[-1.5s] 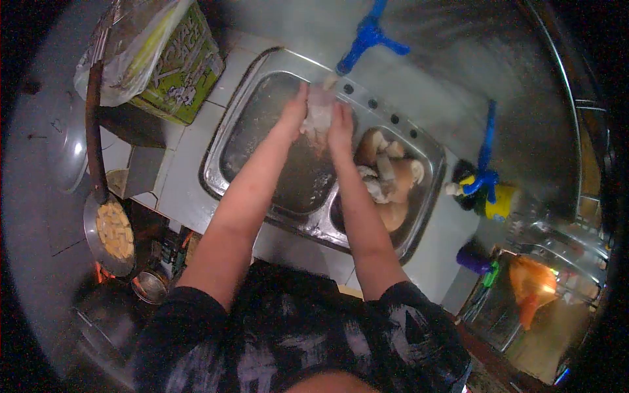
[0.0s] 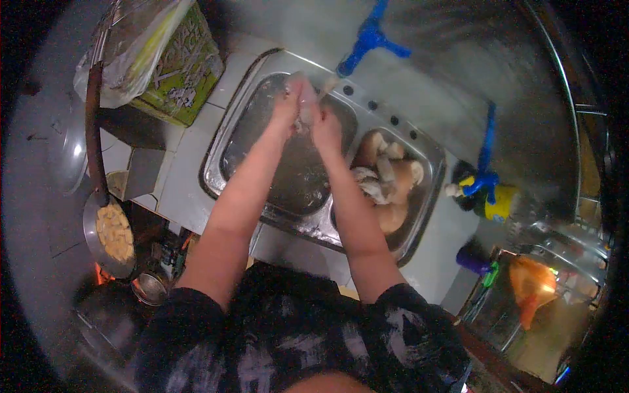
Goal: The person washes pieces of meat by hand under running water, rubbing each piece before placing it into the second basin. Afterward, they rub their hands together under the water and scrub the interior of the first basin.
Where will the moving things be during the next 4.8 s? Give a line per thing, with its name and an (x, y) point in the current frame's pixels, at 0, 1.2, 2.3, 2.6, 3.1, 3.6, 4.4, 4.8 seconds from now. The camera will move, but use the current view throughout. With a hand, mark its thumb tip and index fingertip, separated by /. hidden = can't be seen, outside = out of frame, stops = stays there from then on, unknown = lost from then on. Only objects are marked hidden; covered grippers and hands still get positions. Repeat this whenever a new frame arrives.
large pink chicken piece: (306, 100) (311, 89) (314, 84) (312, 85) (310, 86) (307, 88) (302, 90) (303, 99)
left hand: (299, 82)/(296, 92) (307, 78)/(303, 79) (320, 79)/(311, 78) (308, 76)/(303, 77) (303, 77)/(297, 78) (302, 79)/(296, 79) (290, 74)/(288, 72) (290, 79)/(289, 84)
right hand: (314, 102)/(319, 111) (322, 102)/(320, 110) (326, 103)/(322, 103) (324, 103)/(321, 108) (319, 103)/(316, 102) (315, 106)/(314, 108) (314, 110)/(314, 112) (313, 100)/(319, 95)

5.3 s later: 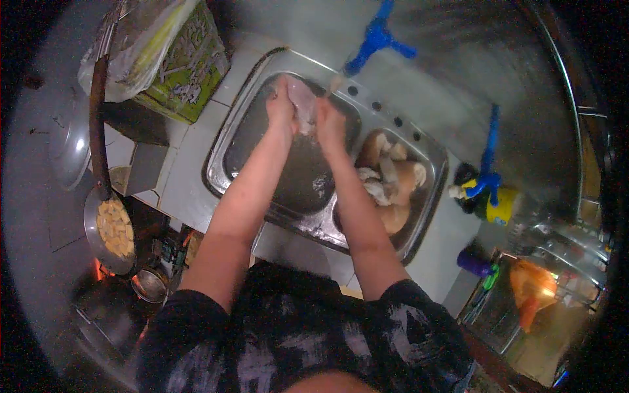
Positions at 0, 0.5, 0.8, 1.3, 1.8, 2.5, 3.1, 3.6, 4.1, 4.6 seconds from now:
large pink chicken piece: (302, 101) (305, 107) (298, 117) (327, 101) (380, 152) (383, 164) stops
small pale chicken piece: hidden hidden hidden hidden hidden hidden hidden (311, 133) (341, 107) (363, 134)
left hand: (281, 76)/(288, 84) (287, 79)/(292, 89) (282, 90)/(290, 99) (311, 95)/(311, 97) (312, 109)/(318, 110) (257, 162)/(251, 150) (257, 164)/(255, 157) (312, 137)/(305, 122) (343, 89)/(339, 88) (292, 81)/(298, 79)
right hand: (318, 98)/(318, 99) (320, 99)/(321, 100) (313, 101)/(316, 102) (322, 119)/(343, 98) (371, 156)/(385, 146) (295, 139)/(308, 131) (302, 143)/(306, 137) (316, 125)/(306, 136) (337, 120)/(357, 104) (354, 149)/(375, 134)

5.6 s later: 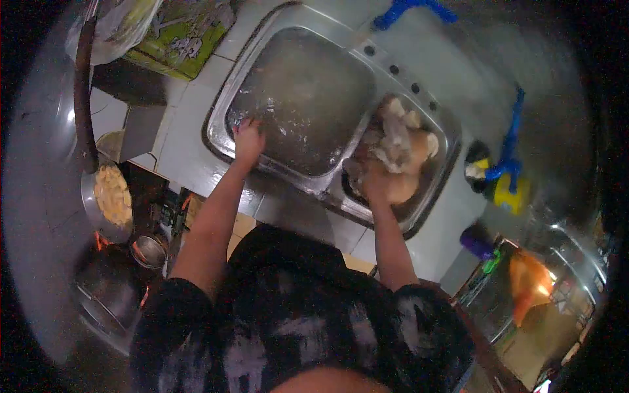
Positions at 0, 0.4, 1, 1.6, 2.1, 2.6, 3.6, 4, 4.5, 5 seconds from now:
long pale chicken piece: hidden hidden hidden hidden (275, 89) (296, 89) (370, 139) (366, 146) hidden hidden
left hand: (262, 131)/(258, 120) (251, 151)/(241, 135) (250, 152)/(240, 137) (250, 151)/(239, 138) (249, 150)/(239, 138) (265, 66)/(289, 68) (265, 87)/(265, 79) (247, 152)/(238, 135) stops
right hand: (359, 178)/(367, 159) (307, 101)/(324, 89) (308, 136)/(316, 128) (262, 107)/(283, 88) (263, 96)/(275, 81) (329, 88)/(304, 82) (364, 153)/(384, 140) (357, 151)/(369, 136) (305, 64)/(307, 50) (293, 84)/(301, 77)

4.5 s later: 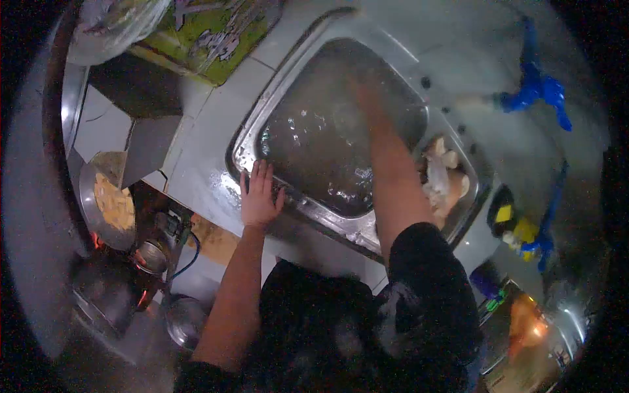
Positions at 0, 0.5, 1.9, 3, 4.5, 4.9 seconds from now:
small chicken scrap: hidden hidden hidden hidden (352, 181) (352, 195)
left hand: (281, 186)/(269, 163) (280, 186)/(270, 166) (348, 114)/(334, 116) (275, 187)/(263, 167) (270, 184)/(257, 164) (272, 186)/(264, 167)
right hand: (352, 83)/(357, 67) (336, 105)/(344, 97) (376, 134)/(387, 110) (381, 152)/(397, 137) (348, 165)/(343, 167) (347, 183)/(349, 173)

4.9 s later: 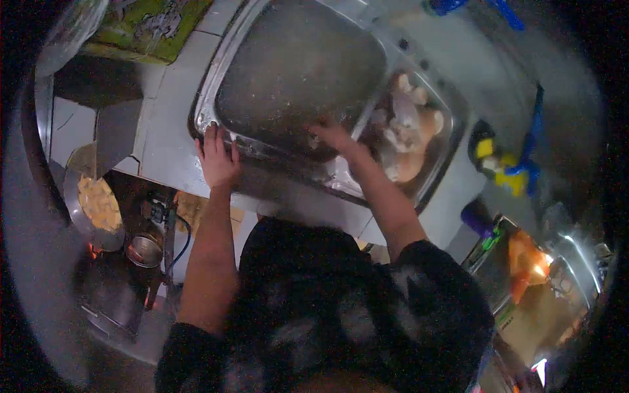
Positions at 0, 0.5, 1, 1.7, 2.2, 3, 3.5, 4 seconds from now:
small chicken scrap: (316, 138) (376, 119) hidden hidden hidden hidden hidden hidden
small pinkish chicken piece: hidden hidden hidden hidden (240, 92) (376, 114) hidden hidden
right hand: (307, 125)/(309, 118) (372, 119)/(388, 114) (308, 85)/(320, 73) (257, 111)/(266, 98) (234, 100)/(242, 88) (364, 109)/(376, 99) (356, 88)/(359, 80) (347, 38)/(354, 37)

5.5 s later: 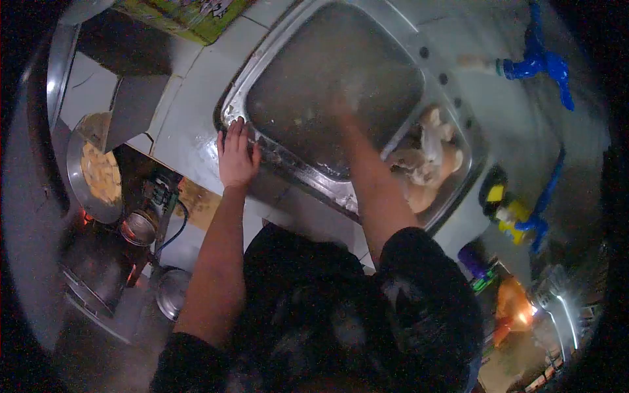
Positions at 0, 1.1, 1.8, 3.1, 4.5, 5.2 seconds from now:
right hand: (330, 94)/(338, 85) (294, 128)/(293, 112) (337, 73)/(320, 75) (334, 75)/(343, 68) (322, 91)/(326, 87) (340, 76)/(342, 72)

